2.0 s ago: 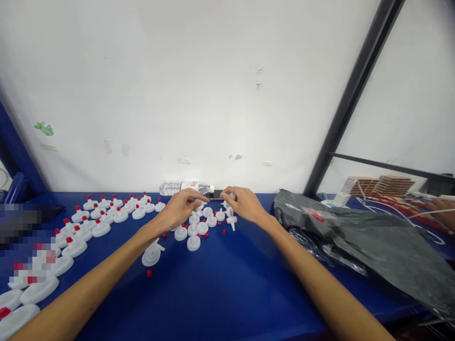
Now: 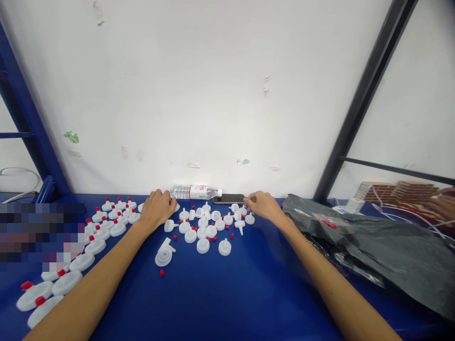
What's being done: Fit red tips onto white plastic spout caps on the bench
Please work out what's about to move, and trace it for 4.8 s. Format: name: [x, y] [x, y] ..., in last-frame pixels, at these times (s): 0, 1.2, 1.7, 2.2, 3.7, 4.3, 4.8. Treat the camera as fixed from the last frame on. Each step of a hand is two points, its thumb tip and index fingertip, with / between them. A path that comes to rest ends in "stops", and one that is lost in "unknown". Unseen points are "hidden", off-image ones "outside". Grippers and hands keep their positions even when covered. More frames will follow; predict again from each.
handful of white spout caps: [158, 205] [163, 198] [184, 195] [204, 192] [216, 195] [214, 194] [213, 193]
left hand: [175, 203]/[170, 198] [166, 179]/[166, 182] unknown
right hand: [246, 200]/[246, 206] [241, 191]/[241, 200] [213, 197]/[214, 191] [225, 203]/[227, 201] [223, 197]/[220, 198] [220, 207]/[218, 204] [224, 210]/[219, 210]

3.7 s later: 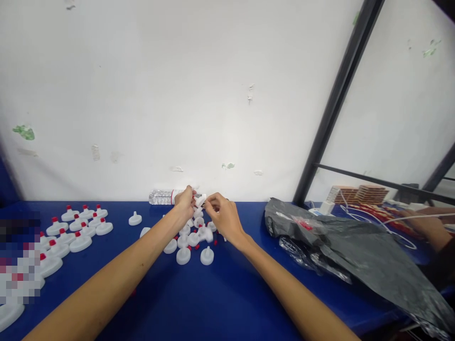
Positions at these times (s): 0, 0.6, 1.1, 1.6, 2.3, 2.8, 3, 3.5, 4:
right hand: [206, 204]/[203, 205] [203, 214]/[201, 210] [207, 217]/[202, 217] [215, 206]/[212, 208] [210, 205]/[209, 201] [214, 210]/[215, 209] [216, 206]/[216, 209] stops

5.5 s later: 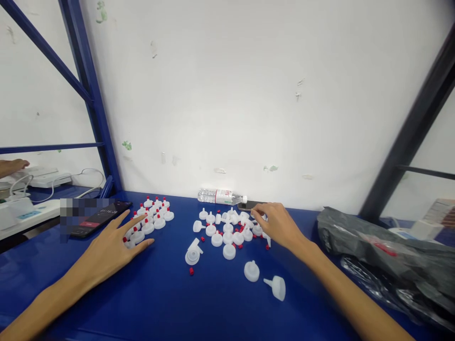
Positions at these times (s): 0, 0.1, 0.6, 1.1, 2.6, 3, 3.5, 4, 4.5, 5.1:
handful of white spout caps: [135, 235] [135, 235] [137, 233] [144, 240] [191, 217] [189, 217] [192, 217] [224, 195] [233, 202] [230, 206]
left hand: [149, 235]/[144, 216] [150, 234]/[146, 219] [147, 231]/[146, 229] [153, 229]/[140, 241] [196, 203]/[190, 220] [193, 201]/[189, 216] [197, 201]/[184, 217] [225, 184]/[224, 192] [237, 187]/[237, 195] [230, 183]/[236, 189]
right hand: [254, 210]/[252, 217] [254, 210]/[252, 217] [253, 211]/[252, 220] [252, 213]/[253, 223] [251, 214]/[250, 223] [250, 215]/[250, 223] [249, 214]/[249, 221] [240, 210]/[241, 193] [244, 205]/[245, 200] [233, 214]/[233, 212]

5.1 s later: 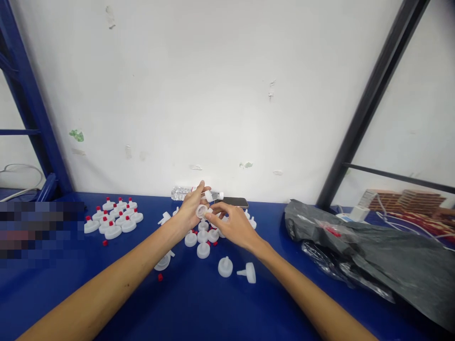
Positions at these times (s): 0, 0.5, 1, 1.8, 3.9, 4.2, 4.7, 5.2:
bunch of red-tipped white caps: [114, 219] [114, 219] [114, 219] [114, 219] hidden [125, 222] [130, 218] [126, 217]
left hand: [205, 181]/[211, 187] [200, 180]/[205, 185] [203, 182]/[208, 189] [213, 197]/[211, 201] unknown
right hand: [206, 213]/[207, 211] [208, 214]/[212, 212] [203, 215]/[203, 214] [219, 220]/[223, 213] [222, 210]/[224, 216] [222, 211]/[223, 217] stops

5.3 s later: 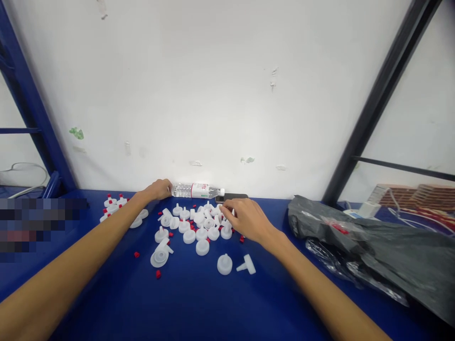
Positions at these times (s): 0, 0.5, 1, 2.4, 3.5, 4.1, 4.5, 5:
left hand: [175, 197]/[173, 192] [165, 198]/[161, 197] [141, 205]/[135, 202] [143, 197]/[133, 209] [134, 186]/[136, 191] [136, 186]/[139, 193] [142, 185]/[130, 207] [206, 211]/[187, 219]

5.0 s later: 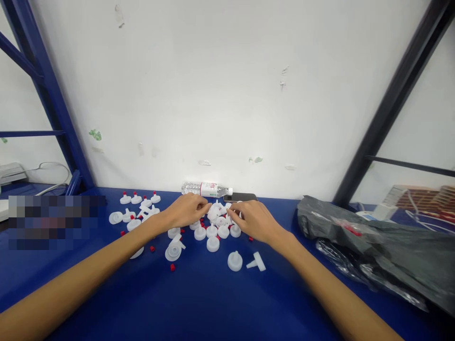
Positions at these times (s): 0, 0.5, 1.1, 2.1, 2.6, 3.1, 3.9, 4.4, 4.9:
white spout cap: [136, 199] [136, 199] [136, 199] [136, 199] [136, 199] [156, 169] [242, 185] [242, 188] [264, 179]
left hand: [216, 209]/[198, 216] [184, 190]/[178, 204] [142, 220]/[139, 225] [145, 190]/[142, 187] [145, 196]/[140, 195] [165, 163]/[160, 169] [246, 175]/[243, 180] [248, 182]/[245, 188] [224, 188]/[219, 187]
right hand: [231, 210]/[235, 221] [231, 210]/[235, 221] [229, 212]/[231, 221] [229, 213]/[233, 223] [228, 214]/[231, 224] [226, 202]/[221, 197] [240, 183]/[237, 184] [239, 182]/[237, 190] [256, 179]/[257, 183]

